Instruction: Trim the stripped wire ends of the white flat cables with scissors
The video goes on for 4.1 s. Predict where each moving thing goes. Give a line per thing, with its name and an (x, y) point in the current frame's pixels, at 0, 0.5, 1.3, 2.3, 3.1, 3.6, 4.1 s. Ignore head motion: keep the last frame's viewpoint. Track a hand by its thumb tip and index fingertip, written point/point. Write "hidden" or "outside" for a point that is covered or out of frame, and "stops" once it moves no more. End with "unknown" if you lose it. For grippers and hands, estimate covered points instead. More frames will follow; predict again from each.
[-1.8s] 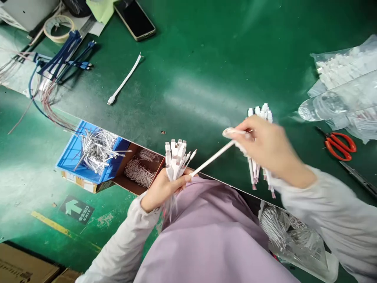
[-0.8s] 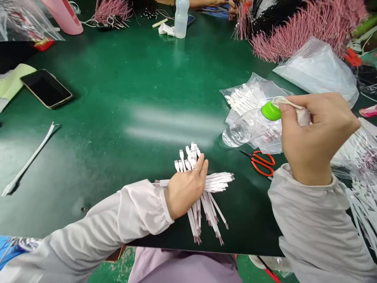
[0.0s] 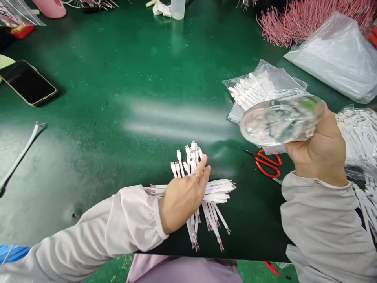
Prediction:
bundle of white flat cables: (193, 190) (190, 189) (189, 187) (190, 187) (189, 185) (185, 183) (183, 183)
white wiping cloth: (306, 130) (259, 136) (206, 143) (207, 145) (213, 148) (209, 147) (198, 141)
clear bottle with green cap: (283, 119) (276, 118) (260, 113) stops
left hand: (190, 183)/(207, 170) (187, 182)/(207, 165) (192, 179)/(210, 164) (192, 179)/(209, 162) (191, 179)/(209, 161) (187, 176)/(203, 160) (189, 175)/(202, 158)

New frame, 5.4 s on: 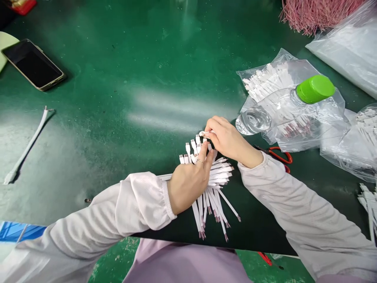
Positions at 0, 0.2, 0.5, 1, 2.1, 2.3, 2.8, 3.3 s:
white wiping cloth: (206, 135) (214, 138) (207, 135) (205, 137) (208, 141) (207, 141) (205, 140) (202, 143)
left hand: (200, 169)/(212, 153) (201, 170)/(213, 153) (198, 169)/(212, 153) (195, 175)/(209, 157) (199, 177)/(212, 158) stops
right hand: (208, 132)/(209, 137) (206, 133)/(210, 135) (207, 134)/(210, 137) (198, 138)/(200, 141) (204, 140)/(205, 145) (204, 137)/(205, 142) stops

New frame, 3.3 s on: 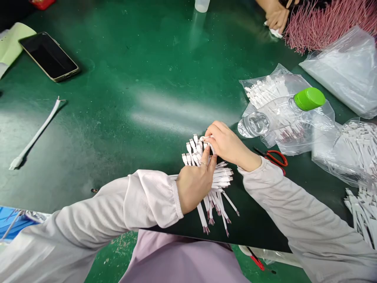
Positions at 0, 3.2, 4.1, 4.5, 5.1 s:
bundle of white flat cables: (197, 178) (181, 158) (180, 156) (183, 154) (193, 184)
white wiping cloth: (207, 141) outside (201, 170) (230, 183) (227, 148)
clear bottle with green cap: (280, 113) (315, 124) (289, 128) stops
left hand: (203, 171)/(215, 156) (197, 155)/(193, 149) (196, 157)/(189, 150) (193, 156)/(190, 152) (206, 180)/(221, 171)
right hand: (208, 137)/(208, 141) (333, 118)/(358, 101) (203, 171)/(203, 177) (218, 174)/(220, 176) (221, 147)/(222, 150)

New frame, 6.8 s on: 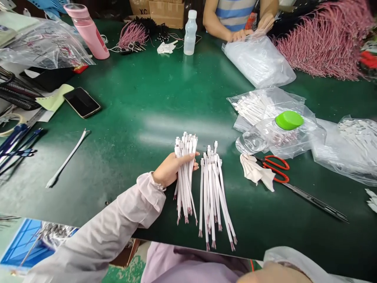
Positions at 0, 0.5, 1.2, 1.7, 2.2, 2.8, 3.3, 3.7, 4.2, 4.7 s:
bundle of white flat cables: (186, 175) (188, 178) (187, 183) (191, 187) (191, 187) (190, 189) (193, 190) (192, 190) (191, 188) (189, 187)
single white flat cable: hidden hidden (205, 195) (206, 201) (206, 199) (204, 198) (202, 197) (202, 189) (204, 188) (268, 184)
left hand: (198, 154)/(200, 154) (201, 163)/(199, 166) (206, 165)/(203, 157) (210, 173)/(204, 171) (207, 169)/(205, 161) (210, 175)/(207, 168) (213, 177)/(210, 173) (212, 175)/(208, 172) (210, 172)/(208, 167) (208, 168)/(205, 172)

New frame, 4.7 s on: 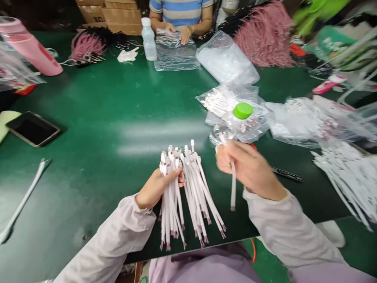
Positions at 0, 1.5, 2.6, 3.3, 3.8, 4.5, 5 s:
white wiping cloth: (232, 160) (232, 160) (232, 160) (232, 160) (232, 160) (225, 156) (198, 174)
small bunch of white flat cables: hidden (188, 186) (188, 188) (192, 187) (191, 189) (185, 205) (185, 205)
left hand: (184, 170)/(184, 174) (188, 177)/(187, 178) (185, 173)/(183, 180) (187, 175)/(186, 180) (181, 168)/(182, 170) (178, 164)/(179, 168) (185, 170)/(181, 181)
right hand: (227, 144)/(230, 165) (189, 157)/(188, 162) (185, 164)/(181, 169) (186, 161)/(193, 170) (184, 165)/(187, 170) (216, 153)/(218, 148) (188, 166)/(187, 166)

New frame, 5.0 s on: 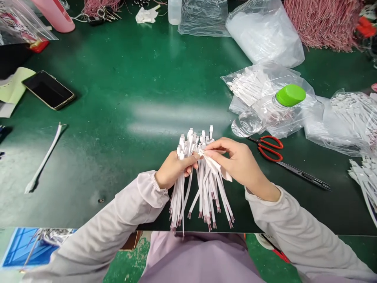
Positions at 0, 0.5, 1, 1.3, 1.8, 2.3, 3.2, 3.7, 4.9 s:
white wiping cloth: (216, 161) (207, 157) (210, 167) (214, 161) (212, 171) (211, 170) (210, 172) (245, 155) (245, 155)
small bunch of white flat cables: (199, 189) (199, 189) (199, 189) (199, 189) (199, 189) (199, 189) (199, 189) (199, 189) (202, 176)
left hand: (203, 155)/(196, 165) (205, 162)/(197, 168) (202, 161)/(194, 170) (205, 163)/(199, 168) (206, 163)/(198, 169) (206, 164)/(198, 171) (203, 163)/(197, 173) (204, 155)/(202, 163) (201, 163)/(200, 162)
right hand: (207, 151)/(206, 151) (206, 149)/(205, 154) (205, 157)/(206, 162) (211, 147)/(212, 151) (206, 161)/(213, 166) (206, 160)/(217, 166) (204, 156)/(212, 163) (227, 142)/(229, 136) (204, 145)/(212, 152)

